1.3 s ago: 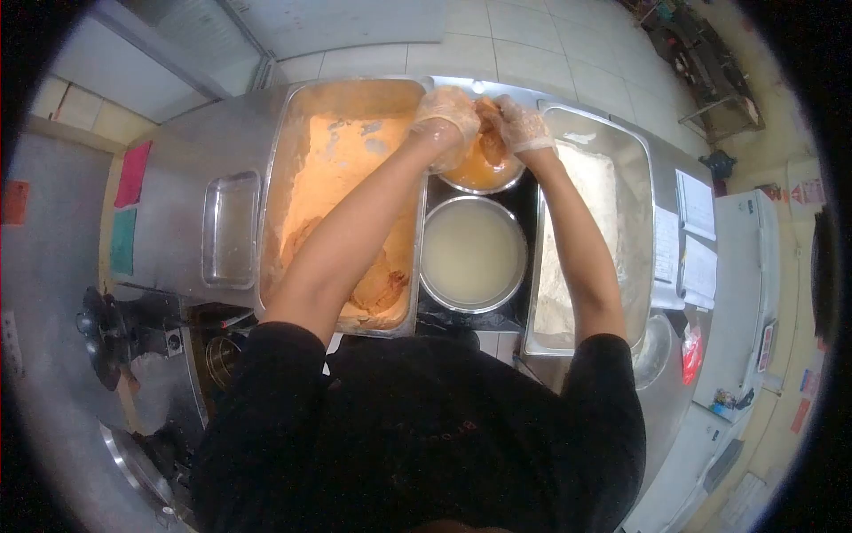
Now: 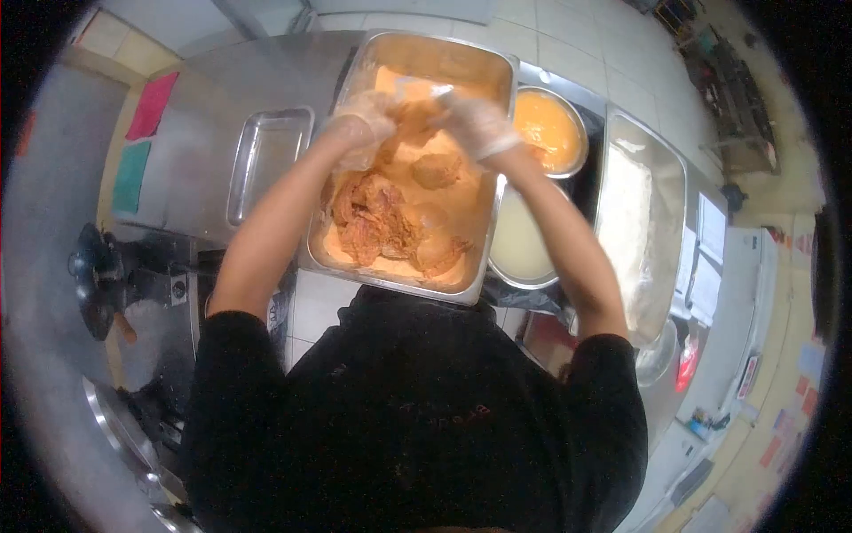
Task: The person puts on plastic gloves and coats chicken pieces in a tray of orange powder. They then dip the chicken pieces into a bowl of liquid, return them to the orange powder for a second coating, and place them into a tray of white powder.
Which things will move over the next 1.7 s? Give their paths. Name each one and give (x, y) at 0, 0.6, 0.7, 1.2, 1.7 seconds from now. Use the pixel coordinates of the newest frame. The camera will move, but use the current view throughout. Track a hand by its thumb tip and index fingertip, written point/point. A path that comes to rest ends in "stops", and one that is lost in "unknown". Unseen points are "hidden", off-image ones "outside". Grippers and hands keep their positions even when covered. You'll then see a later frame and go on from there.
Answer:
long orange-coated chicken piece: (414, 123) (380, 150) stops
small orange-coated chicken piece: hidden (525, 159) (525, 159) (533, 146) (521, 101)
left hand: (392, 114)/(398, 111) (323, 151)/(325, 126) (322, 162)/(327, 140) (324, 178)/(329, 157) (317, 179)/(323, 163)
right hand: (432, 116)/(440, 105) (540, 171)/(563, 157) (526, 175)/(554, 164) (531, 138)/(547, 147) (513, 96)/(538, 100)

